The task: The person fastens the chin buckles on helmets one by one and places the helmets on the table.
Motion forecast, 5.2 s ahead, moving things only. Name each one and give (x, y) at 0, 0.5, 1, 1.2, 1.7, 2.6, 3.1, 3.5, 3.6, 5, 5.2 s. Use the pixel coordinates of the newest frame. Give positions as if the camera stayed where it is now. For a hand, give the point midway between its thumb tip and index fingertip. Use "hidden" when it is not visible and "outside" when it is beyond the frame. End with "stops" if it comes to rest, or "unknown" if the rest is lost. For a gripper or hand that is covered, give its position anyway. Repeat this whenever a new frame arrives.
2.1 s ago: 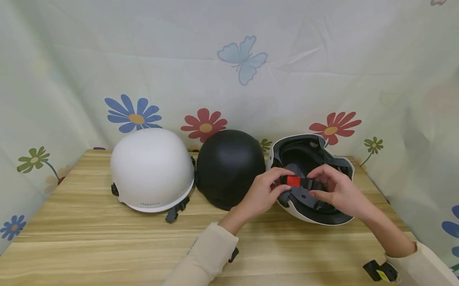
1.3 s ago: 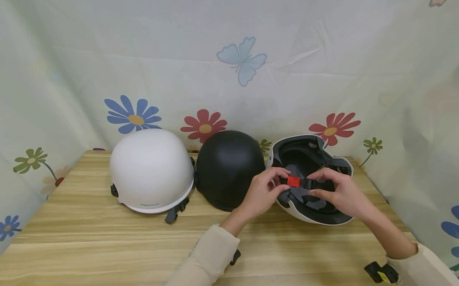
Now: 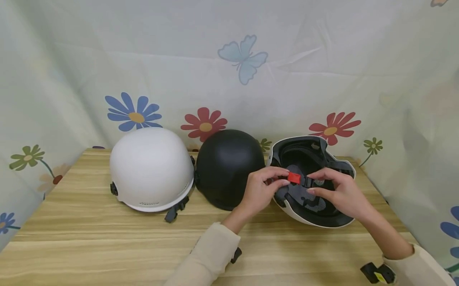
left hand: (284, 178) (285, 176) (288, 177) (288, 178) (288, 176) (289, 175) (284, 190) (277, 189) stops
right hand: (301, 184) (302, 184) (306, 184) (305, 185) (304, 183) (304, 182) (317, 192) (314, 209) (312, 214) (317, 169) (324, 164)

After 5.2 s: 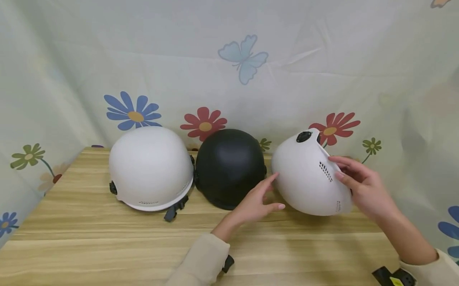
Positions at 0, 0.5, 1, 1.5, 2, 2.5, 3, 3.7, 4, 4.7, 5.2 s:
white helmet: (311, 175) (319, 173) (322, 172) (321, 173) (326, 174) (325, 170) (326, 172) (322, 179) (319, 181) (313, 181) (310, 177)
left hand: (276, 188) (284, 194) (291, 199) (291, 199) (290, 199) (285, 192) (282, 187) (282, 191) (282, 191) (281, 192) (280, 188)
right hand: (323, 165) (337, 161) (340, 158) (340, 164) (348, 164) (356, 164) (359, 175) (355, 193) (351, 198) (339, 202) (333, 197)

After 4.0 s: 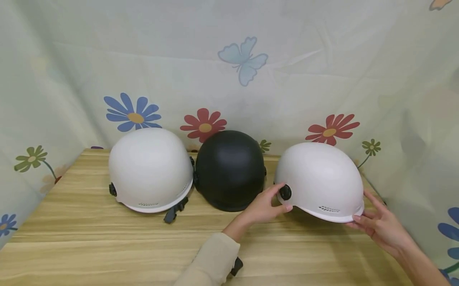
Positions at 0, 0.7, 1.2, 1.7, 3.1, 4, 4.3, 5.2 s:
white helmet: (318, 182) (312, 182) (309, 178) (305, 174) stops
left hand: (282, 193) (281, 193) (280, 189) (279, 188) (272, 190) (252, 201) (231, 198) (200, 188)
right hand: (350, 199) (339, 203) (333, 198) (329, 193) (319, 191) (305, 195) (304, 196) (289, 195)

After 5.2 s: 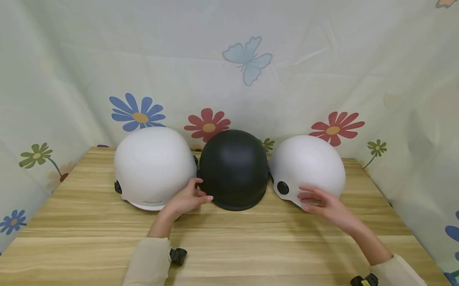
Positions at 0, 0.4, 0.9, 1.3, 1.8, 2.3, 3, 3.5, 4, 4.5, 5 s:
black helmet: (233, 169) (233, 169) (233, 169) (233, 170) (233, 170) (236, 167) (236, 160) (236, 159) (236, 157) (236, 158) (240, 160)
left hand: (204, 187) (202, 183) (202, 183) (203, 183) (202, 185) (204, 180) (208, 168) (209, 170) (211, 167) (210, 164) (219, 167)
right hand: (294, 195) (279, 187) (266, 180) (258, 173) (257, 173) (261, 170) (263, 170) stops

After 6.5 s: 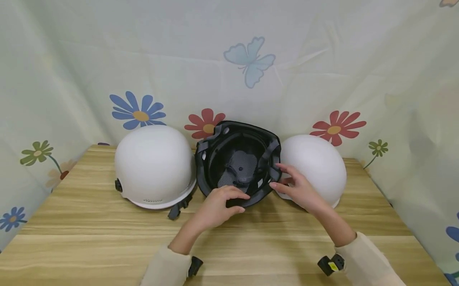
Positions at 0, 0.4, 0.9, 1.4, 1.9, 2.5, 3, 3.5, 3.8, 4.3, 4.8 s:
black helmet: (238, 164) (239, 166) (242, 169) (244, 173) (248, 177) stops
left hand: (242, 202) (242, 199) (209, 167) (192, 160) (195, 162) (197, 167) (198, 170) (190, 163) (188, 159) (193, 158) (207, 159)
right hand: (267, 173) (267, 174) (271, 173) (275, 174) (278, 175) stops

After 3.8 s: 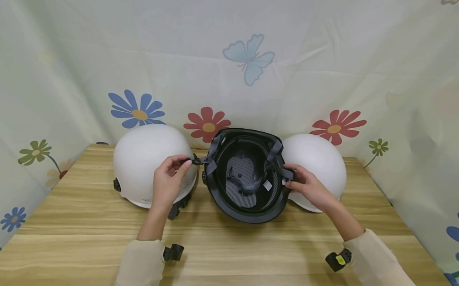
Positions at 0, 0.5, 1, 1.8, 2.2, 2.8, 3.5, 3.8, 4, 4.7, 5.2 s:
left hand: (187, 159) (192, 157) (206, 158) (205, 164) (206, 165) (205, 166) (205, 166) (206, 168) (207, 169) (211, 172) (212, 173)
right hand: (279, 173) (278, 174) (278, 174) (276, 173) (276, 173) (278, 171) (262, 167) (248, 176) (248, 179) (243, 183) (241, 186)

